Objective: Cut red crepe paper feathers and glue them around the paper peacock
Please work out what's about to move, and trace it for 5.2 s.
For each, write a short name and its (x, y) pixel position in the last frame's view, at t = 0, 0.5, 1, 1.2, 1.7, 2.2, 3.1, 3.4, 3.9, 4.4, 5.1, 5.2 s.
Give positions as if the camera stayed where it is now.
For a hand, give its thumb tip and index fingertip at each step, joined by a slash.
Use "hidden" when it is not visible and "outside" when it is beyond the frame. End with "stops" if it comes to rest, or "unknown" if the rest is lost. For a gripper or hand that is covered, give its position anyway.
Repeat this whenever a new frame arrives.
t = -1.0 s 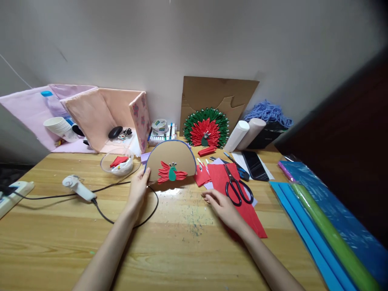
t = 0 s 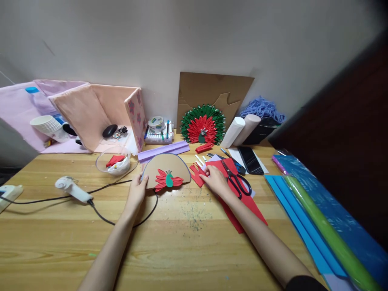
black scissors: (233, 178) (233, 178) (233, 178) (233, 178) (233, 178) (233, 178) (233, 178) (233, 178) (232, 177) (243, 179) (219, 187) (218, 187)
red crepe paper scrap: (198, 174) (238, 172) (257, 156) (252, 152) (242, 152) (244, 156) (246, 154) (245, 156) (231, 148) (217, 144) (228, 147) (228, 147)
left hand: (149, 173)/(149, 171) (218, 178)/(215, 181) (228, 174)/(222, 172) (227, 172)/(223, 174) (223, 173)/(219, 173) (222, 177)/(215, 178) (220, 168)/(214, 178) (221, 172)/(215, 180) (210, 164)/(205, 170) (202, 159)/(199, 166) (211, 167)/(209, 171) (211, 166)/(208, 171)
right hand: (201, 175)/(205, 175) (217, 177)/(219, 173) (226, 174)/(230, 170) (227, 173)/(229, 171) (225, 175)/(226, 175) (222, 178)/(227, 181) (222, 177)/(221, 178) (223, 176)/(221, 177) (238, 184)/(237, 180) (251, 173)/(231, 181) (221, 184)/(207, 192) (221, 186)/(207, 194)

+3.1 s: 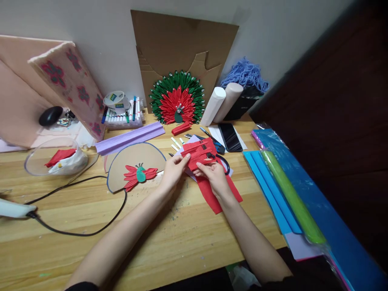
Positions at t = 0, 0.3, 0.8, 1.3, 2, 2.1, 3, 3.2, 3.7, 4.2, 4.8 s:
black scissors: (221, 162) (221, 162) (210, 159) (218, 165) (189, 179) stops
red crepe paper scrap: (199, 154) (199, 153) (183, 146) (174, 138) (184, 145) (184, 146) (183, 151) (183, 153) (180, 153) (177, 152) (177, 158)
left hand: (193, 154)/(188, 166) (195, 158)/(190, 167) (181, 150)/(176, 158) (172, 145)/(170, 154) (182, 154)/(181, 159) (182, 153)/(180, 159) (184, 153)/(177, 159) (186, 155)/(178, 161) (179, 158)/(171, 165) (176, 153)/(171, 158) (181, 157)/(171, 161)
right hand: (196, 163)/(196, 164) (197, 162)/(197, 162) (215, 166)/(215, 162) (226, 157)/(205, 166) (192, 175)/(179, 183) (192, 178)/(179, 184) (191, 185)/(181, 188) (188, 185)/(180, 188) (180, 185)/(182, 188) (182, 184)/(182, 186) (189, 183)/(182, 188)

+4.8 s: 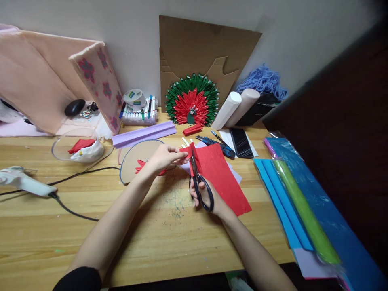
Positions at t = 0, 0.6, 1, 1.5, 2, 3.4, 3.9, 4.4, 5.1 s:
black scissors: (198, 179) (197, 182) (199, 180) (194, 172) (188, 165) (185, 169) (183, 172) (208, 150) (219, 142)
red crepe paper scrap: (190, 156) (186, 157) (177, 155) (165, 152) (162, 150) (159, 150) (159, 156) (176, 160) (176, 160)
small red crepe paper feather piece: hidden hidden hidden hidden hidden hidden hidden (188, 146) (198, 150)
left hand: (194, 156)/(183, 159) (186, 153)/(183, 155) (181, 148)/(177, 150) (170, 144)/(166, 147) (167, 143)/(163, 147) (163, 144)/(162, 148) (166, 150)/(163, 157) (190, 145)/(188, 147) (204, 156)/(199, 158)
right hand: (200, 182)/(191, 187) (203, 186)/(191, 190) (212, 178)/(191, 193) (205, 170)/(188, 187) (200, 162)/(180, 180) (178, 176)/(184, 179) (175, 179)/(179, 183) (191, 152)/(195, 154) (199, 151)/(206, 150)

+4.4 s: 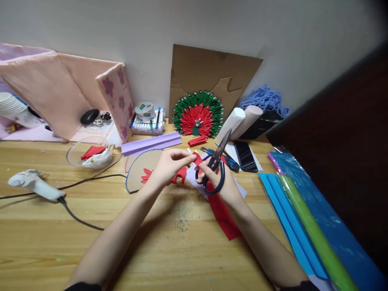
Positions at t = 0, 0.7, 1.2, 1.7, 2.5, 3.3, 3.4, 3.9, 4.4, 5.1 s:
black scissors: (215, 163) (226, 156) (226, 156) (196, 180) stops
small red crepe paper feather piece: (196, 158) (205, 162) (203, 160) (191, 149) (189, 149) (187, 148) (186, 148) (184, 149) (184, 150) (182, 153)
left hand: (198, 157)/(196, 159) (211, 168)/(206, 171) (206, 160)/(201, 163) (193, 151)/(192, 151) (191, 151)/(190, 152) (189, 149)/(188, 150) (189, 149)/(188, 151) (190, 149)/(184, 156) (188, 150)/(185, 157) (185, 152)/(181, 158)
right hand: (199, 164)/(202, 166) (207, 163)/(213, 162) (219, 152)/(210, 162) (203, 177)/(181, 186) (202, 181)/(183, 189) (192, 186)/(185, 187) (192, 187)/(186, 188) (193, 187)/(186, 189) (196, 186)/(187, 189) (188, 186)/(188, 189)

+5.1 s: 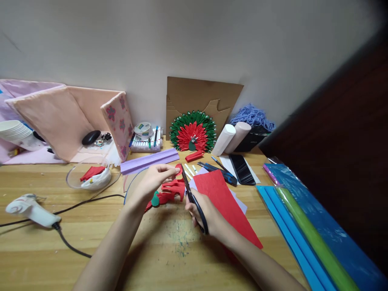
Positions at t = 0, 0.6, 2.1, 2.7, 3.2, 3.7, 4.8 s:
black scissors: (192, 199) (190, 198) (209, 180) (216, 177) (195, 192) (194, 198) (192, 198)
small red crepe paper feather piece: (179, 171) (175, 170) (190, 191) (194, 177) (180, 167) (178, 167) (177, 166)
left hand: (181, 170)/(178, 176) (177, 171)/(173, 178) (192, 197)/(189, 197) (198, 181)/(195, 184) (189, 169)/(183, 177) (184, 170)/(179, 175) (185, 169)/(178, 176)
right hand: (185, 205)/(186, 207) (178, 206)/(186, 206) (188, 186)/(194, 189) (196, 181)/(201, 183) (203, 195)/(186, 205) (197, 203)/(189, 212) (189, 206)/(190, 211)

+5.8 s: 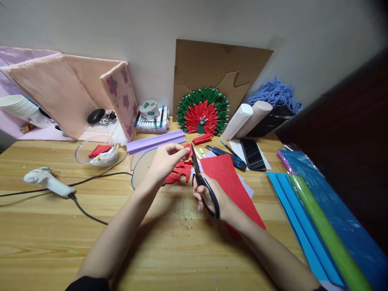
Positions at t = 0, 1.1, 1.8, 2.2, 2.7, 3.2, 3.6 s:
black scissors: (199, 179) (200, 179) (200, 181) (200, 182) (224, 170) (216, 163) (219, 164)
small red crepe paper feather piece: (187, 149) (186, 151) (184, 152) (182, 152) (191, 159) (196, 163) (201, 173)
left hand: (193, 149)/(187, 156) (191, 150)/(185, 156) (185, 152)/(182, 157) (182, 150)/(181, 155) (194, 158)/(189, 162) (199, 162)/(195, 167) (205, 173)/(201, 177)
right hand: (198, 187)/(193, 190) (205, 187)/(193, 192) (195, 189)/(197, 194) (193, 189)/(197, 193) (210, 169)/(226, 175) (207, 167)/(210, 175) (202, 169)/(206, 170)

